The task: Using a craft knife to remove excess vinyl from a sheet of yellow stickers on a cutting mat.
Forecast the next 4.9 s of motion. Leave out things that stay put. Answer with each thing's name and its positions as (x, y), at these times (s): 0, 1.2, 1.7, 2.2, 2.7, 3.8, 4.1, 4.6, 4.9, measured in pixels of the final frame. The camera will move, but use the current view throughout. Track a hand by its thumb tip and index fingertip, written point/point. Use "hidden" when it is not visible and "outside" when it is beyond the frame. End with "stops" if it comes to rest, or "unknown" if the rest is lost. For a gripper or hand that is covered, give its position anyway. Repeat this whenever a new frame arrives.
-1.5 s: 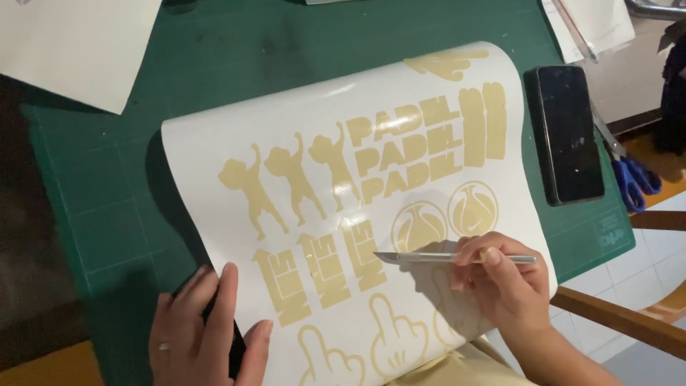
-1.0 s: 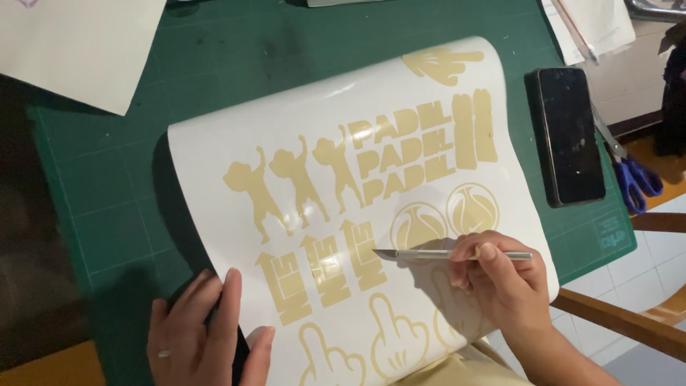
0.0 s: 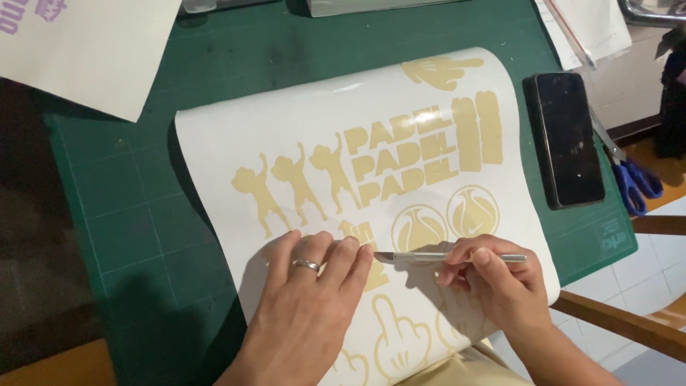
silver craft knife: (450, 257) (435, 267) (403, 264) (403, 261) (397, 241) (420, 247) (424, 251) (421, 249) (416, 248)
left hand: (343, 291)/(366, 253) (250, 263)/(244, 263) (247, 268)/(243, 262) (243, 252)/(229, 276) (264, 270)/(255, 284) (328, 336)/(319, 304) (247, 274)/(244, 275) (243, 259)/(245, 266) (244, 258)/(243, 263)
right hand: (478, 251)/(453, 264) (468, 273)/(435, 278) (435, 271)/(416, 263) (425, 262)/(406, 259) (425, 249)/(402, 235) (454, 228)/(438, 248) (460, 226)/(448, 249) (455, 227)/(442, 249) (449, 232)/(434, 250)

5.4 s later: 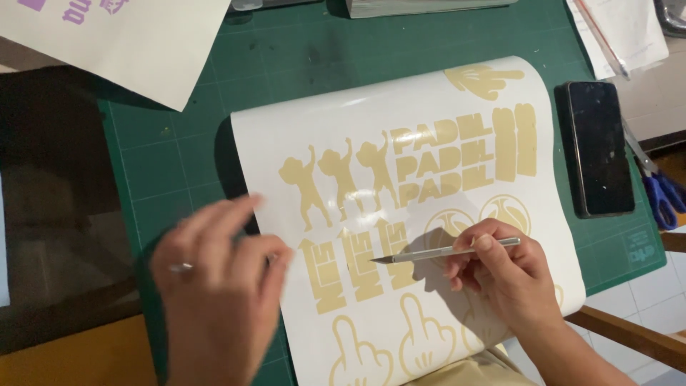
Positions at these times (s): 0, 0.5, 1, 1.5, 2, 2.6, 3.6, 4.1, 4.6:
silver craft knife: (445, 251) (438, 254) (435, 264) (455, 260) (449, 260) (451, 260) (446, 246) (424, 252) (422, 246)
left hand: (289, 254)/(276, 249) (356, 297)/(352, 292) (347, 280)/(341, 278) (356, 303)/(358, 295) (352, 299)/(365, 281) (363, 272)/(362, 277) (286, 310)/(285, 307) (293, 320)/(281, 326) (290, 318)/(280, 327)
right hand: (480, 237)/(459, 251) (475, 243)/(452, 254) (490, 249)/(463, 262) (493, 236)/(479, 259) (483, 239)/(469, 261) (482, 239)/(467, 263) (486, 240)/(459, 251) (466, 231)/(448, 253) (459, 232)/(443, 249)

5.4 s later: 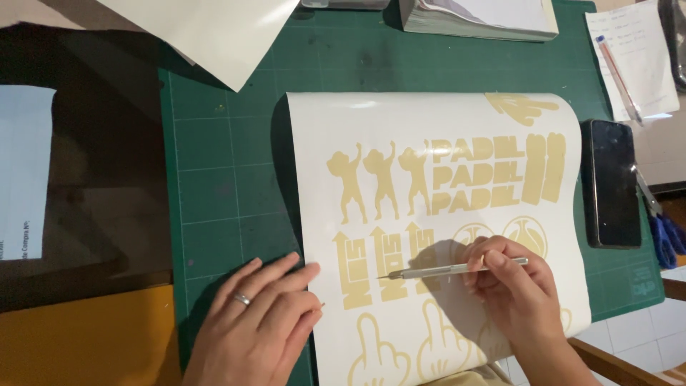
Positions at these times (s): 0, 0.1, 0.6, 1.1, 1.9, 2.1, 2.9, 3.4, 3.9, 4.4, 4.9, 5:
silver craft knife: (452, 269) (447, 271) (448, 270) (441, 269) (435, 269) (434, 270) (451, 275) (447, 260) (441, 256) (440, 266) stops
left hand: (320, 314)/(314, 315) (307, 303)/(304, 304) (305, 302)/(306, 304) (306, 301)/(306, 304) (344, 298)/(347, 278) (343, 293)/(355, 268) (361, 273)/(352, 280) (350, 265)/(353, 266) (351, 261)/(351, 264) (352, 265)/(351, 263) (351, 271)/(350, 265) (352, 270)/(351, 267)
right hand: (489, 253)/(473, 271) (486, 262)/(467, 273) (492, 257)/(471, 267) (480, 261)/(460, 266) (469, 263)/(446, 265) (470, 266)/(446, 265) (505, 258)/(480, 276) (485, 262)/(471, 261) (474, 250)/(455, 257) (471, 259)/(455, 266) (475, 264)/(459, 272) (480, 262)/(465, 269)

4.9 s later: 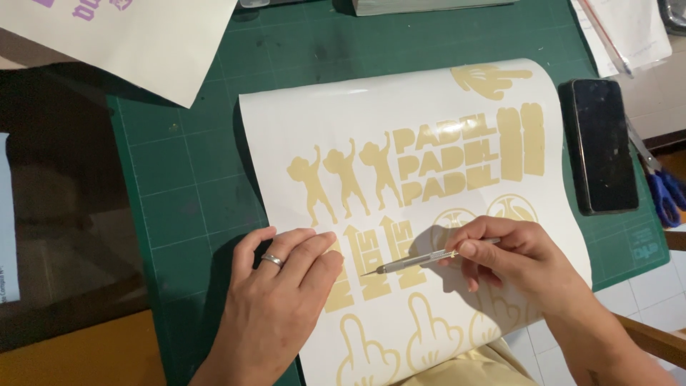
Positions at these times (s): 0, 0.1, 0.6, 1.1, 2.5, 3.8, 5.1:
silver craft knife: (430, 257) (430, 255) (434, 266) (440, 299) (461, 249) (442, 236) (456, 237)
white sheet of yellow vinyl stickers: (411, 214) (411, 214) (411, 214) (411, 214) (411, 214) (432, 207) (516, 208)
left hand: (334, 268)/(332, 262) (335, 267)/(332, 265) (406, 308)/(397, 284) (458, 333)/(418, 325) (345, 238)/(342, 204) (268, 147)/(247, 116) (282, 114)/(318, 43)
right hand: (462, 246)/(448, 255) (467, 243)/(453, 252) (443, 272)/(428, 269) (447, 317)/(424, 298) (523, 221)/(494, 250) (517, 209)/(475, 229) (525, 212)/(483, 233)

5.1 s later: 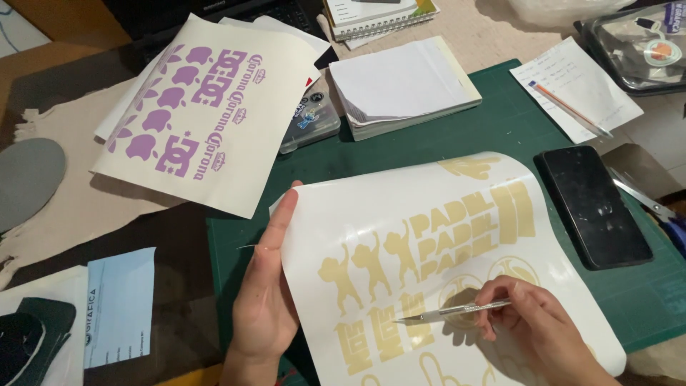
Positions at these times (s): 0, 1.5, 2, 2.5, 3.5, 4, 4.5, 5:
silver craft knife: (452, 312) (450, 229) (470, 249) (462, 249) (445, 223) (433, 227) (431, 228) (428, 228)
left hand: (262, 245)/(296, 193) (265, 234)/(298, 195) (282, 243)/(319, 214) (266, 228)/(310, 199) (264, 224)/(309, 199) (317, 228)/(302, 194) (359, 264)/(362, 247) (368, 266)/(370, 245)
right hand: (511, 283)/(478, 306) (494, 193)/(484, 217) (492, 194)/(471, 215) (479, 195)/(441, 197) (464, 207)/(454, 219) (441, 216)/(430, 226) (440, 217)/(429, 229) (435, 220)/(425, 229)

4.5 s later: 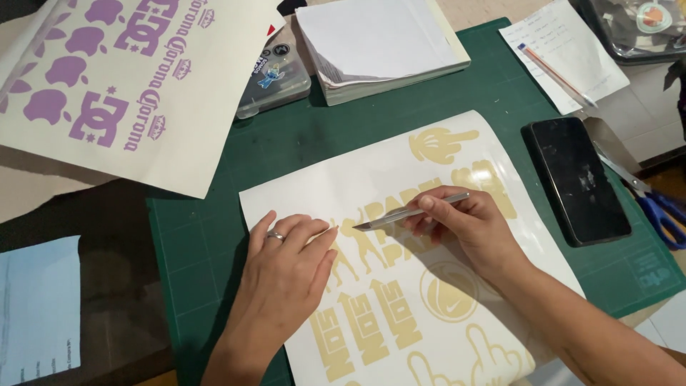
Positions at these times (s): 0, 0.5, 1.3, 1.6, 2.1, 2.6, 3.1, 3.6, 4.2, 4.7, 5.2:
silver craft knife: (411, 212) (407, 213) (402, 207) (402, 208) (401, 210) (408, 209) (405, 219) (408, 218) (412, 221) (402, 219) (383, 218)
left hand: (331, 255)/(334, 234) (340, 256)/(343, 232) (339, 255)/(341, 232) (336, 254)/(342, 231) (335, 248)/(344, 232) (311, 229)/(309, 224) (246, 228)/(244, 225) (224, 211)/(227, 210) (223, 214)/(223, 209) (222, 211)/(226, 204) (282, 229)/(281, 230)
right hand: (421, 200)/(408, 213) (416, 204)/(404, 213) (410, 192)/(401, 210) (410, 193)/(399, 211) (411, 196)/(400, 212) (431, 180)/(417, 202) (420, 188)/(413, 212) (421, 188)/(415, 213) (423, 189)/(420, 215) (419, 200)/(404, 218) (403, 209)/(380, 212)

